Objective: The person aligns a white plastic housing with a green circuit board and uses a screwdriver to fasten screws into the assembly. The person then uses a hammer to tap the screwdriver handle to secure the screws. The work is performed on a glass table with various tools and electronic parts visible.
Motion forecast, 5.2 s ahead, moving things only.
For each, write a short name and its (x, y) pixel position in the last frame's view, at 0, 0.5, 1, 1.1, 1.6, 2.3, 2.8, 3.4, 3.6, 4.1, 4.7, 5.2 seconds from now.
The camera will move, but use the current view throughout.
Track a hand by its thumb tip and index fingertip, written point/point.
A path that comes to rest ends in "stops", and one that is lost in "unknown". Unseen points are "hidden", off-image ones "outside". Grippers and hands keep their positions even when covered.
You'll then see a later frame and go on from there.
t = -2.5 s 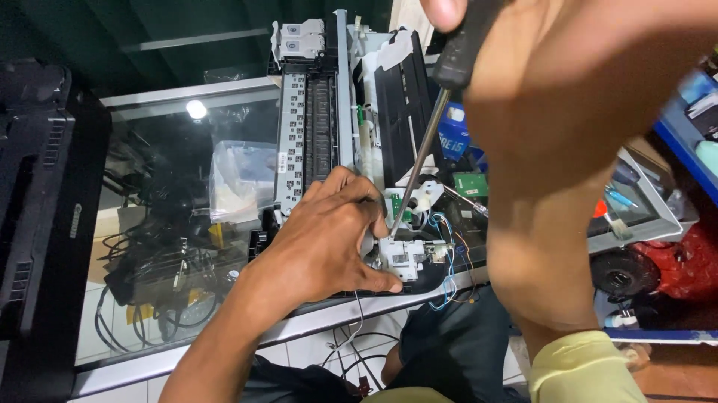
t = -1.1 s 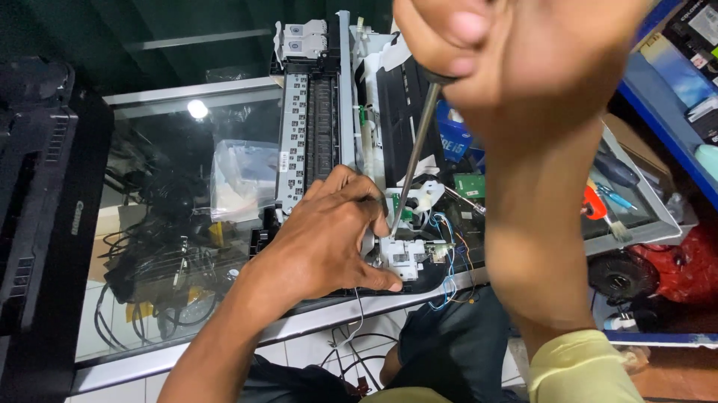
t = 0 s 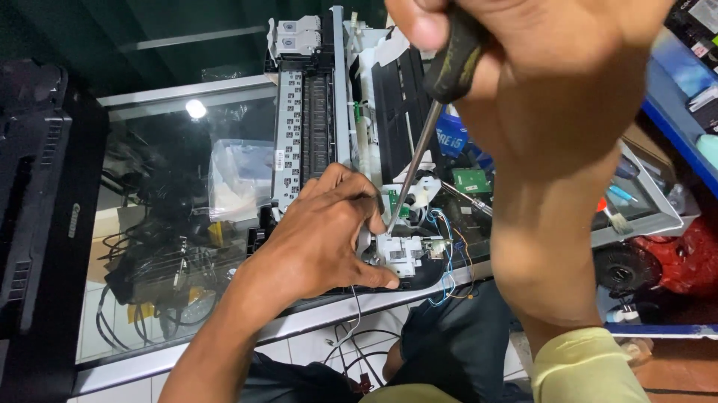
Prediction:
long screwdriver with black and yellow handle: (447, 81) (444, 75) (431, 63) (433, 70) (422, 62) (396, 170) (389, 199) (377, 198) stops
left hand: (392, 291)/(370, 242) (393, 294)/(369, 246) (394, 295)/(369, 245) (394, 296)/(369, 244) (394, 296)/(368, 245) (393, 296)/(370, 246) (394, 295)/(365, 253) (392, 292)/(374, 242) (390, 290)/(375, 242) (390, 291)/(389, 239) (386, 289)/(382, 241) (386, 286)/(374, 238)
right hand: (522, 44)/outside (467, 87)/outside (454, 4)/(421, 14) (466, 10)/(421, 36) (426, 33)/(408, 47) (398, 110)/(390, 111) (392, 238)/(385, 231) (403, 234)/(407, 237) (406, 233)/(400, 240) (384, 224)/(417, 239) (397, 235)/(419, 258) (389, 234)/(417, 256)

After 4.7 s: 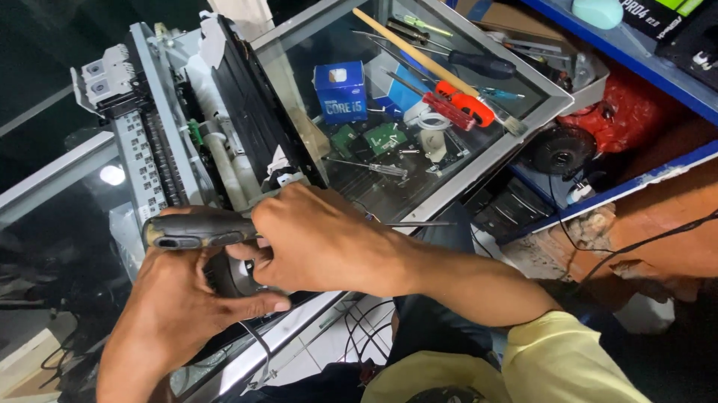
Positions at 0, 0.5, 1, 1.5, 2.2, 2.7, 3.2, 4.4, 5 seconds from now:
long screwdriver with black and yellow handle: (211, 231) (210, 232) (209, 232) (207, 233) (208, 236) (207, 235) (208, 234) (224, 221) (228, 221)
left hand: (282, 306)/(263, 259) (282, 303)/(254, 260) (283, 304)/(255, 260) (282, 305)/(246, 255) (268, 303)/(241, 254) (271, 303)/(243, 244) (271, 307)/(238, 257) (281, 304)/(253, 242) (283, 307)/(256, 246)
right hand: (253, 255)/(281, 270) (246, 257)/(284, 266) (258, 258)/(281, 262) (244, 252)/(273, 250) (269, 261)/(274, 255) (268, 255)/(278, 259) (260, 259)/(278, 256) (261, 246)/(278, 245) (257, 245)/(292, 245)

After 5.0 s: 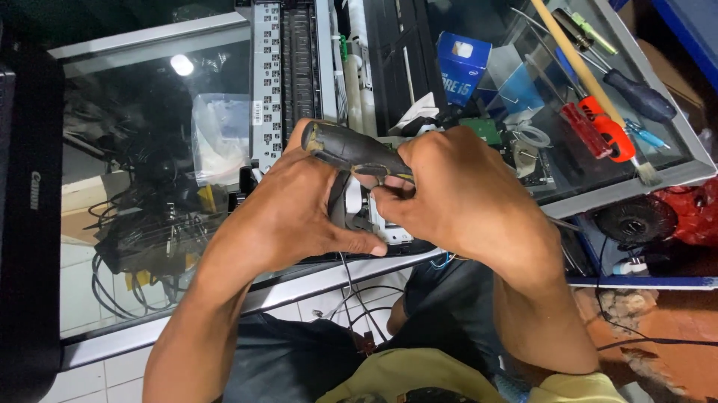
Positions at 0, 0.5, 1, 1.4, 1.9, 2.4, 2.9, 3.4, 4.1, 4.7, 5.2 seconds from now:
long screwdriver with black and yellow handle: (361, 152) (378, 155) (419, 232) stops
left hand: (390, 259)/(383, 189) (385, 253)/(381, 175) (378, 265)/(382, 188) (378, 215)/(387, 203) (359, 192)/(377, 206) (379, 204)/(358, 197) (362, 199)/(374, 203) (367, 191)/(360, 200) (351, 202)/(369, 201) (359, 194)/(355, 194) (295, 181)/(314, 186)
right hand: (378, 187)/(414, 202) (387, 187)/(410, 196) (390, 251)/(405, 206) (387, 247)/(402, 209) (387, 248)/(401, 215) (389, 249)/(400, 213) (388, 250)/(402, 218) (387, 251)/(401, 219) (386, 250)/(404, 222) (386, 249)/(401, 222) (386, 255)/(395, 203)

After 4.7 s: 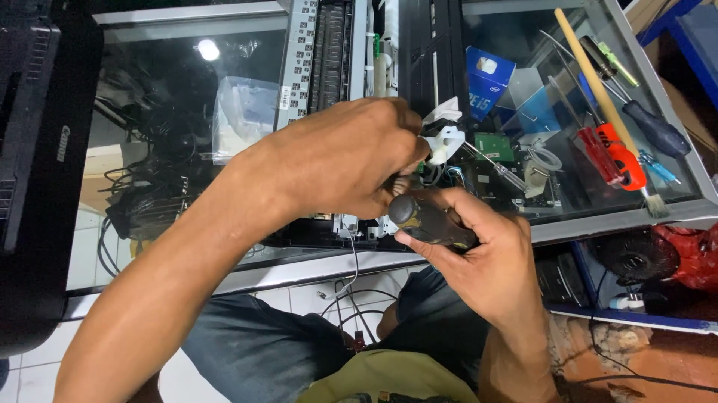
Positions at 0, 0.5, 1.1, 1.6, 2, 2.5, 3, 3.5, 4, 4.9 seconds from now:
long screwdriver with black and yellow handle: (430, 222) (432, 222) (493, 223) (464, 224) (462, 224) (452, 231) (457, 235) (465, 225) (455, 232) (449, 232)
left hand: (377, 182)/(374, 181) (323, 157)/(342, 162) (362, 292)/(371, 287) (373, 263)/(383, 251) (370, 271)/(382, 251) (374, 265)/(373, 256) (376, 273)/(367, 258) (377, 272)/(373, 254) (376, 273)/(381, 258) (383, 277)/(381, 257)
right hand: (398, 237)/(415, 212) (397, 243)/(412, 193) (451, 238)/(460, 197) (420, 243)/(429, 191) (420, 240)/(432, 192) (420, 242)/(430, 190) (420, 251)/(428, 187) (425, 245)/(434, 192) (413, 245)/(424, 196) (416, 255)/(417, 186)

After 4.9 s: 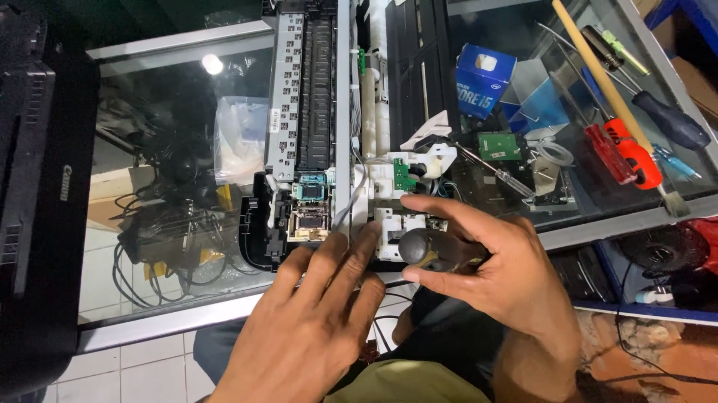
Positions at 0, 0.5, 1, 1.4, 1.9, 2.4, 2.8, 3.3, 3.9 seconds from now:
long screwdriver with black and yellow handle: (440, 251) (467, 255) (689, 253) (640, 212) (628, 184) (647, 205) (646, 273) (629, 287) (607, 288)
left hand: (375, 301)/(372, 280) (358, 291)/(360, 277) (492, 333)/(495, 338) (540, 236)/(558, 215) (534, 168)/(542, 153) (601, 204)/(601, 184) (594, 302)/(596, 275) (570, 303)/(576, 291) (551, 303)/(557, 288)
right hand: (407, 275)/(405, 204) (427, 275)/(426, 214) (611, 266)/(592, 223) (597, 222)/(583, 205) (611, 198)/(587, 181) (631, 221)/(597, 199) (616, 292)/(611, 275) (597, 204)/(576, 185) (574, 190)/(581, 175)

